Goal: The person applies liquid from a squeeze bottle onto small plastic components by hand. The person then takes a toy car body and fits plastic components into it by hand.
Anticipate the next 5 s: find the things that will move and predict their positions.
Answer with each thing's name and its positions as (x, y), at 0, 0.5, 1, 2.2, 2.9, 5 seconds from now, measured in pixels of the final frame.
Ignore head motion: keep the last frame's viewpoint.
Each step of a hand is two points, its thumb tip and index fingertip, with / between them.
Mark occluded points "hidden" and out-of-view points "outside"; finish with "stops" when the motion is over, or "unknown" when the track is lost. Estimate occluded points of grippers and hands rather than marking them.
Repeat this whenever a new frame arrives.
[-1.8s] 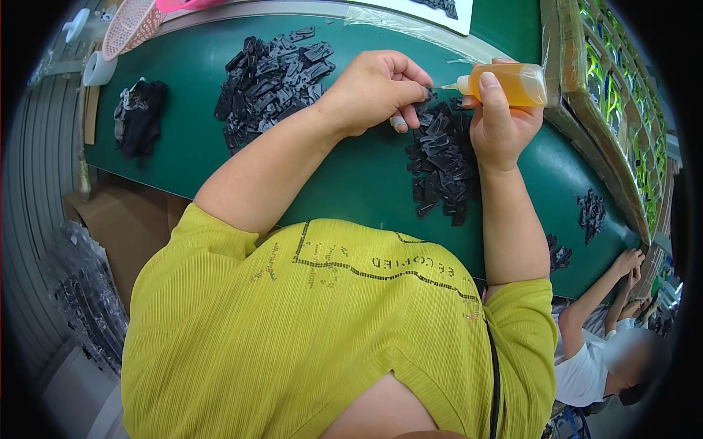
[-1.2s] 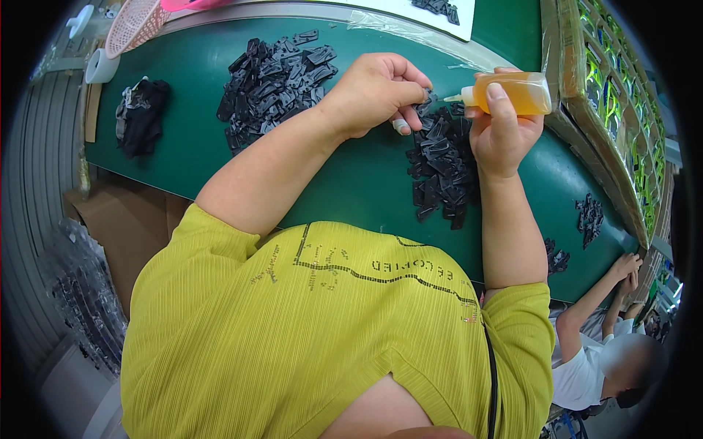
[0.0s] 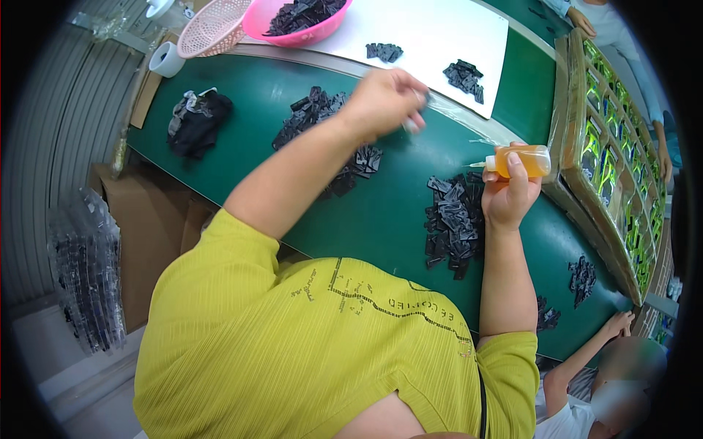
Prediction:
squeeze bottle of amber liquid: (520, 161) (516, 154) (517, 159) (511, 162) (493, 163) (513, 155)
small black plastic component: hidden (363, 94) (444, 163) (443, 166) (444, 167) (362, 57)
left hand: (423, 102)/(424, 96) (362, 97)/(354, 85) (443, 166)/(446, 156) (444, 168)/(446, 160) (446, 166)/(446, 160) (425, 144)/(423, 136)
right hand: (513, 155)/(516, 143) (509, 147)/(513, 137) (508, 151)/(512, 143) (500, 158)/(505, 143) (474, 162)/(485, 144) (507, 149)/(508, 137)

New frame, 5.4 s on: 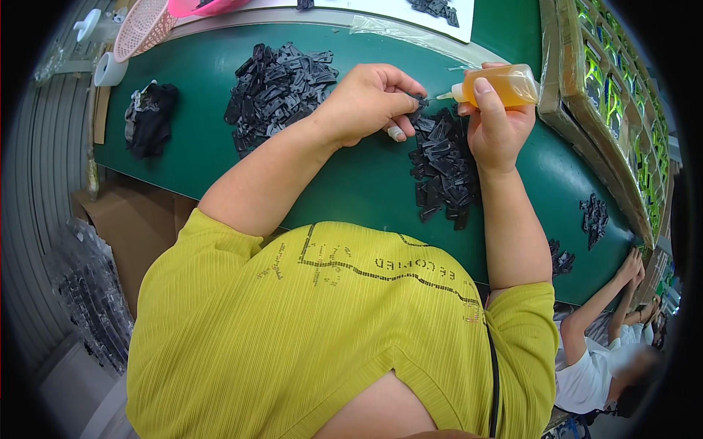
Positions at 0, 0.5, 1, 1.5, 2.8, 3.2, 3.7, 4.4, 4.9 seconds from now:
squeeze bottle of amber liquid: (497, 87) (490, 86) (503, 85) (481, 94) (507, 83) (504, 85) (503, 84) (497, 77) (498, 83)
small black plastic component: (420, 102) (421, 105) (421, 105) (420, 102) (310, 2) hidden hidden hidden hidden
left hand: (418, 104)/(422, 96) (419, 105)/(421, 97) (419, 104)/(421, 98) (419, 101)/(420, 95) outside (314, 1)/outside (359, 107)/(335, 88) (403, 80)/(385, 80) (417, 98)/(413, 86)
right hand: (480, 80)/(488, 68) (469, 80)/(479, 66) (483, 78)/(491, 66) (458, 93)/(467, 72) (498, 75)/(499, 63) (495, 78)/(495, 66) (494, 75)/(493, 69) (479, 69)/(483, 63) (481, 75)/(487, 69)

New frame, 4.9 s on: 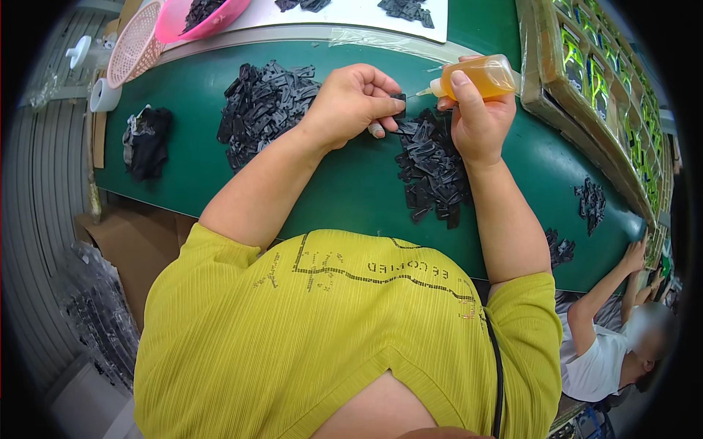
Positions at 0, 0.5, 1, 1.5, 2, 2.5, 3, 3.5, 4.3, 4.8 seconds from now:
squeeze bottle of amber liquid: (476, 79) (469, 81) (484, 81) (463, 87) (458, 88) (492, 83) (487, 77) (483, 80) (473, 81) (467, 81)
small black plastic component: (399, 102) (402, 102) (402, 102) (403, 102) (392, 85) (382, 69) hidden hidden hidden hidden
right hand: (458, 74)/(464, 67) (449, 76)/(458, 66) (466, 74)/(472, 64) (442, 87)/(450, 69) (436, 89)/(446, 70) (482, 75)/(482, 64) (476, 71)/(476, 59) (473, 72)/(474, 61) (455, 75)/(462, 65) (448, 77)/(456, 66)

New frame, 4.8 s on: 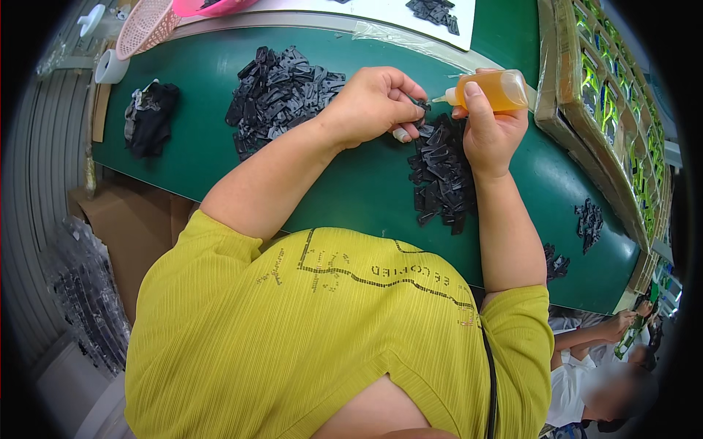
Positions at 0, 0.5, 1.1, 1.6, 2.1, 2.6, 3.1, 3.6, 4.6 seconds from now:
squeeze bottle of amber liquid: (489, 91) (488, 90) (487, 96) (480, 97) (506, 88) (502, 88) (502, 87) (502, 87) (488, 93)
small black plastic component: (421, 105) (422, 107) (421, 106) (420, 106) (420, 101) outside hidden hidden hidden
left hand: (421, 111)/(421, 100) (421, 110)/(421, 99) (421, 106)/(421, 96) (421, 106)/(420, 97) (421, 104)/(420, 95) outside (340, 83)/(336, 66) (325, 58)/(318, 52) (419, 118)/(417, 110)
right hand: (470, 85)/(479, 76) (468, 83)/(477, 77) (469, 93)/(477, 76) (460, 97)/(470, 78) (497, 82)/(498, 70) (494, 79)/(494, 69) (492, 79)/(491, 70) (494, 79)/(493, 69) (469, 89)/(477, 78)

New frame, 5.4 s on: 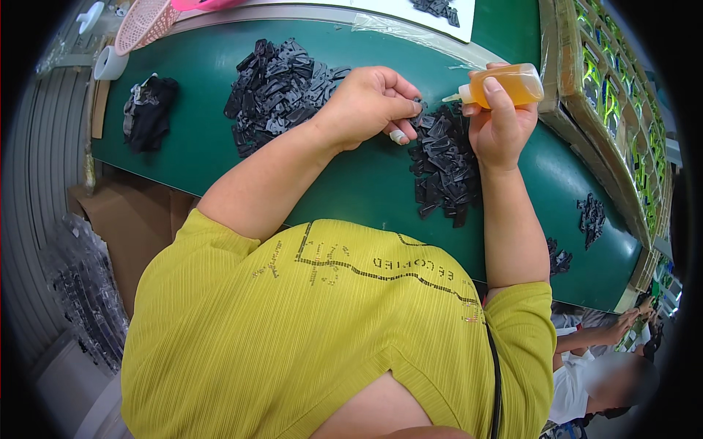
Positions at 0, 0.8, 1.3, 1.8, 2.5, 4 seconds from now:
squeeze bottle of amber liquid: (503, 87) (475, 90) (510, 89) (503, 79) (514, 79) (503, 83)
small black plastic component: (418, 105) (419, 104) (384, 29) hidden hidden hidden
small black plastic component: hidden hidden hidden (349, 72) (421, 97) (424, 95)
left hand: (419, 107)/(417, 100) (420, 104)/(417, 96) (384, 34)/(382, 24) (343, 75)/(332, 58) (419, 106)/(427, 96) (426, 99)/(426, 90)
right hand: (489, 79)/(494, 68) (453, 91)/(463, 70) (500, 85)/(498, 71) (494, 74)/(492, 61) (512, 74)/(507, 65) (484, 73)/(491, 68)

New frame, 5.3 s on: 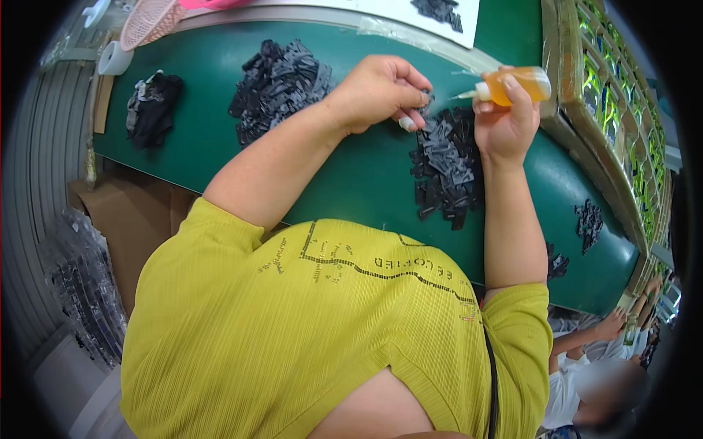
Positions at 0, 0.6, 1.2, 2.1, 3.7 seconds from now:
squeeze bottle of amber liquid: (514, 86) (505, 81) (486, 74) (356, 45) hidden
small black plastic component: (426, 99) outside hidden hidden hidden
left hand: (427, 98)/(427, 91) outside (473, 101)/(488, 58) (359, 55)/(343, 32) unknown
right hand: (510, 79)/(505, 70) (517, 78)/(502, 63) (513, 68)/(495, 58) (558, 236)/(555, 224) unknown

